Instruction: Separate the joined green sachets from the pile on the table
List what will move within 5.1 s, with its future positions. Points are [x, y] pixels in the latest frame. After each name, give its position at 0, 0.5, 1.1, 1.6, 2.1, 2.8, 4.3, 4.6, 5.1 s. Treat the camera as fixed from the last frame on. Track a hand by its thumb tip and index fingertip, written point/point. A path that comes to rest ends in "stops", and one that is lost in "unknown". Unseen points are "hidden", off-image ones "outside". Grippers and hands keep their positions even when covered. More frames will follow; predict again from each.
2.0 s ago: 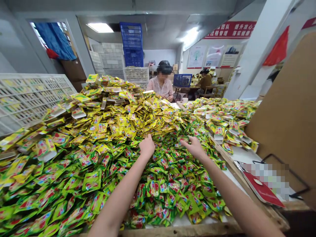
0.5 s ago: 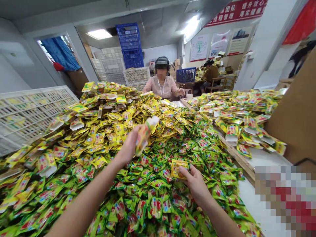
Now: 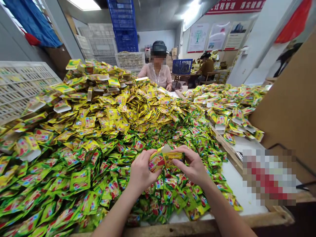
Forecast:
small yellow-green carton: [158, 160] [160, 165] [159, 164] [160, 159] [208, 107] hidden hidden hidden hidden
left hand: [159, 167]/[157, 153] [159, 169]/[159, 156] [164, 172]/[160, 157] [156, 158]/[156, 155] [150, 155]/[141, 142] [132, 142]/[132, 136] [151, 160]/[152, 163] [150, 159]/[149, 161] [130, 113]/[130, 109]
right hand: [174, 158]/[173, 152] [167, 162]/[166, 155] [159, 173]/[159, 167] [163, 160]/[165, 153] [211, 104]/[209, 107] [171, 140]/[171, 137] [156, 161]/[160, 160] [156, 163]/[155, 170] [157, 162]/[156, 162]

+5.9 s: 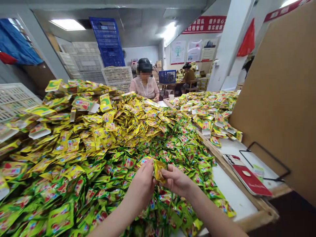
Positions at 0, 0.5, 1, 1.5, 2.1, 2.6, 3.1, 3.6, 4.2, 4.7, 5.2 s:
yellow and green sachet bunch: [159, 170] [168, 156] [150, 188] [152, 189] [155, 176] hidden hidden hidden hidden hidden hidden
small yellow-green carton: [146, 164] [142, 171] [141, 181] [142, 181] [146, 186] [145, 182] [146, 180] [148, 179] [192, 94] hidden hidden
left hand: [150, 181]/[157, 166] [144, 178]/[137, 170] [138, 181]/[134, 175] [138, 182]/[136, 176] [145, 186]/[142, 176] [147, 186]/[142, 173] [148, 190]/[141, 174] [145, 184]/[143, 175] [136, 182]/[133, 171] [127, 177]/[128, 174] [121, 162]/[122, 158]
right hand: [161, 172]/[157, 171] [167, 161]/[166, 155] [156, 189]/[144, 183] [152, 189]/[146, 181] [150, 182]/[152, 175] [151, 178]/[148, 179] [150, 181]/[150, 173] [149, 178]/[153, 174] [191, 95]/[197, 89] [146, 147]/[148, 144] [151, 158]/[148, 157]

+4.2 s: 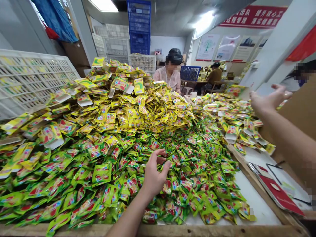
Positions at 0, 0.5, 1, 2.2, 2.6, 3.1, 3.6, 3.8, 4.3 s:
yellow and green sachet bunch: hidden hidden hidden [153, 170] [161, 167] [162, 165] [188, 149] [186, 156] hidden
small yellow-green carton: [51, 136] [51, 136] [51, 136] [51, 136] [58, 132] [68, 118] [168, 153] [171, 162] [172, 168]
left hand: [168, 162]/[165, 152] [160, 156]/[160, 153] [154, 141]/[155, 139] [154, 166]/[151, 162] [71, 135]/[73, 132] [72, 124]/[65, 115] [169, 161]/[166, 148] [170, 165]/[171, 153] [176, 171]/[171, 158]
right hand: [238, 93]/[245, 89] [169, 136]/[172, 134] [175, 146]/[172, 145] [159, 165]/[156, 163] [160, 166]/[161, 161] [162, 163]/[162, 160] [190, 151]/[189, 146] [182, 160]/[179, 154] [181, 159]/[182, 161]

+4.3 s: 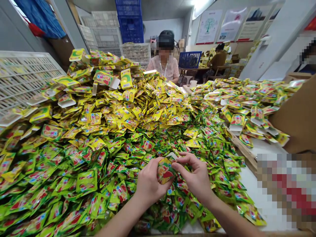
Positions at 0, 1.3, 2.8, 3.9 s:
yellow and green sachet bunch: hidden hidden [160, 162] [178, 151]
small yellow-green carton: [106, 79] [106, 79] [106, 79] [119, 77]
left hand: [170, 175]/[164, 160] [152, 158]/[151, 151] [158, 165]/[151, 166] [127, 94]/[121, 82]

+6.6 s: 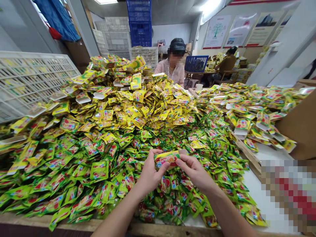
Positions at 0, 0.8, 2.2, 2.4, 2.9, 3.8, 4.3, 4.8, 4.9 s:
small yellow-green carton: [169, 159] [262, 82] hidden hidden hidden hidden hidden hidden hidden
yellow and green sachet bunch: hidden hidden [176, 158] [177, 162] [173, 166] [182, 167] [176, 176] [193, 152] [189, 154]
small yellow-green carton: [102, 93] [102, 93] [102, 93] [102, 93] [102, 93] [171, 150] [159, 152] [172, 159] [170, 159]
left hand: [168, 162]/[163, 154] [157, 153]/[150, 143] [176, 158]/[171, 154] [177, 161]/[166, 161] [125, 105]/[119, 102] [167, 147]/[169, 140] [172, 155]/[163, 144] [170, 161]/[167, 150] [168, 161]/[166, 149]
right hand: [175, 160]/[167, 160] [256, 100]/[259, 95] [182, 152]/[175, 156] [175, 162]/[172, 163] [171, 167]/[167, 163] [183, 168]/[176, 160] [171, 186]/[164, 177] [188, 156]/[190, 151] [186, 156]/[187, 151]

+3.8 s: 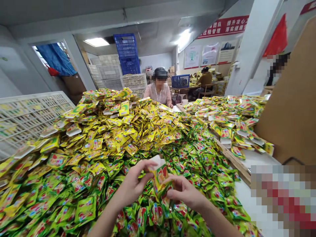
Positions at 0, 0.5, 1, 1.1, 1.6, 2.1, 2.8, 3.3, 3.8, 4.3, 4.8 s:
yellow and green sachet bunch: [166, 191] [163, 203] [177, 173] [173, 175] [172, 177] [174, 178] [170, 175] hidden hidden hidden hidden
small yellow-green carton: [159, 173] [148, 176] [162, 182] [160, 182] [160, 180] [163, 183] [162, 181] [164, 183] [165, 180] [180, 174] hidden
left hand: [151, 172]/[154, 163] [158, 178]/[151, 167] [160, 185]/[155, 173] [158, 185]/[154, 173] [158, 183]/[154, 172] [155, 185]/[158, 173] [158, 185]/[156, 171] [162, 187]/[159, 173] [165, 189]/[160, 169] [160, 179]/[160, 176] [155, 178]/[157, 177]
right hand: [167, 193]/[162, 184] [159, 215]/[151, 206] [172, 178]/[174, 172] [171, 178]/[171, 172] [166, 183]/[169, 176] [167, 183]/[167, 178] [166, 179]/[168, 172] [167, 181]/[168, 179] [162, 183]/[163, 182] [179, 161]/[182, 155] [166, 131]/[165, 126]

